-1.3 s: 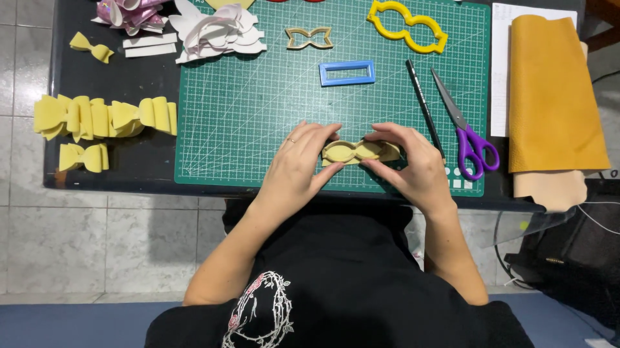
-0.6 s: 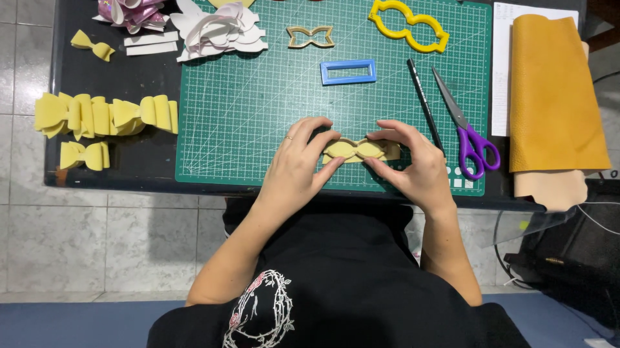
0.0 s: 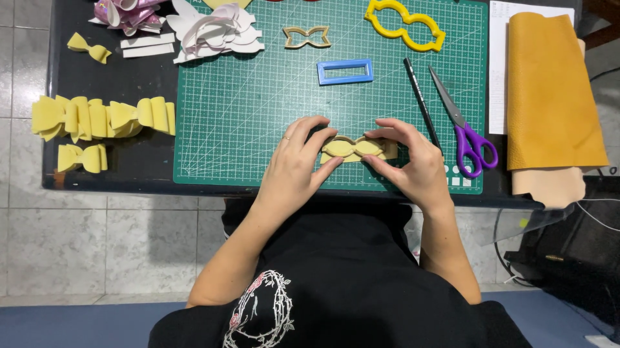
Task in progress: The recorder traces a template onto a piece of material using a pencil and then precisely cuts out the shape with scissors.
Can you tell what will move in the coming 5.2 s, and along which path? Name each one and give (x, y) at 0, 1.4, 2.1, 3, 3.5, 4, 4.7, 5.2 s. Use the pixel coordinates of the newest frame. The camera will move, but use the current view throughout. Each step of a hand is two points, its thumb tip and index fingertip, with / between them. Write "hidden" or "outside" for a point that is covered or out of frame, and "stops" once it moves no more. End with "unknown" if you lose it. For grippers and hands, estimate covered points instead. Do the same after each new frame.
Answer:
gold double-oval bow template: (354, 147) (352, 149) (353, 149) (355, 149) (349, 151) stops
black pencil: (423, 105) (423, 105) (423, 105) (453, 93) (432, 143) (395, 158) (393, 155) (401, 140)
right hand: (365, 154)/(375, 120) (363, 155)/(373, 122) (398, 137)/(412, 111) (444, 122)/(439, 107) (375, 146)/(395, 141) (344, 155)/(361, 154) (343, 154)/(358, 152) (349, 151)/(365, 147)

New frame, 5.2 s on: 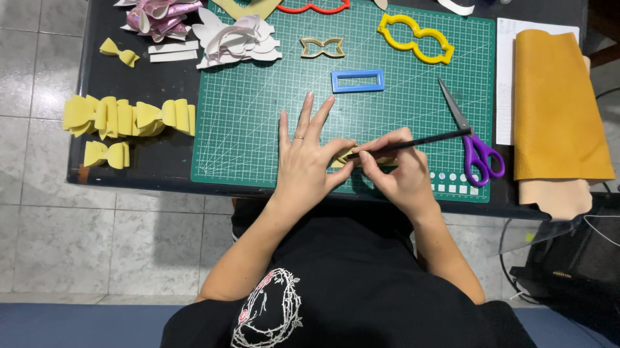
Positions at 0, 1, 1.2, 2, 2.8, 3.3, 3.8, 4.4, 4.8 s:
black pencil: (411, 143) (429, 126) (434, 128) (404, 161) (425, 169) (434, 160) (446, 165) (455, 161) (435, 156)
right hand: (360, 153)/(376, 149) (381, 143)/(396, 138) (383, 142)/(398, 138) (356, 157)/(373, 155) (377, 155)/(392, 159) (385, 152)/(399, 155) (403, 153)/(414, 158) (400, 152)/(414, 155) (386, 153)/(401, 153)

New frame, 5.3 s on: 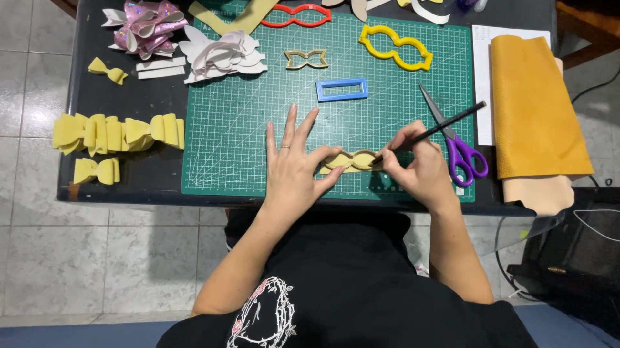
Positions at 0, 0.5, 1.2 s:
gold double-oval bow template: (351, 159) (351, 160) (346, 110)
black pencil: (430, 131) (433, 127) (408, 108)
left hand: (344, 168)/(340, 152) (343, 168)/(339, 151) (334, 117)/(331, 101)
right hand: (384, 151)/(397, 147) (390, 146)/(401, 139) (457, 158)/(466, 145)

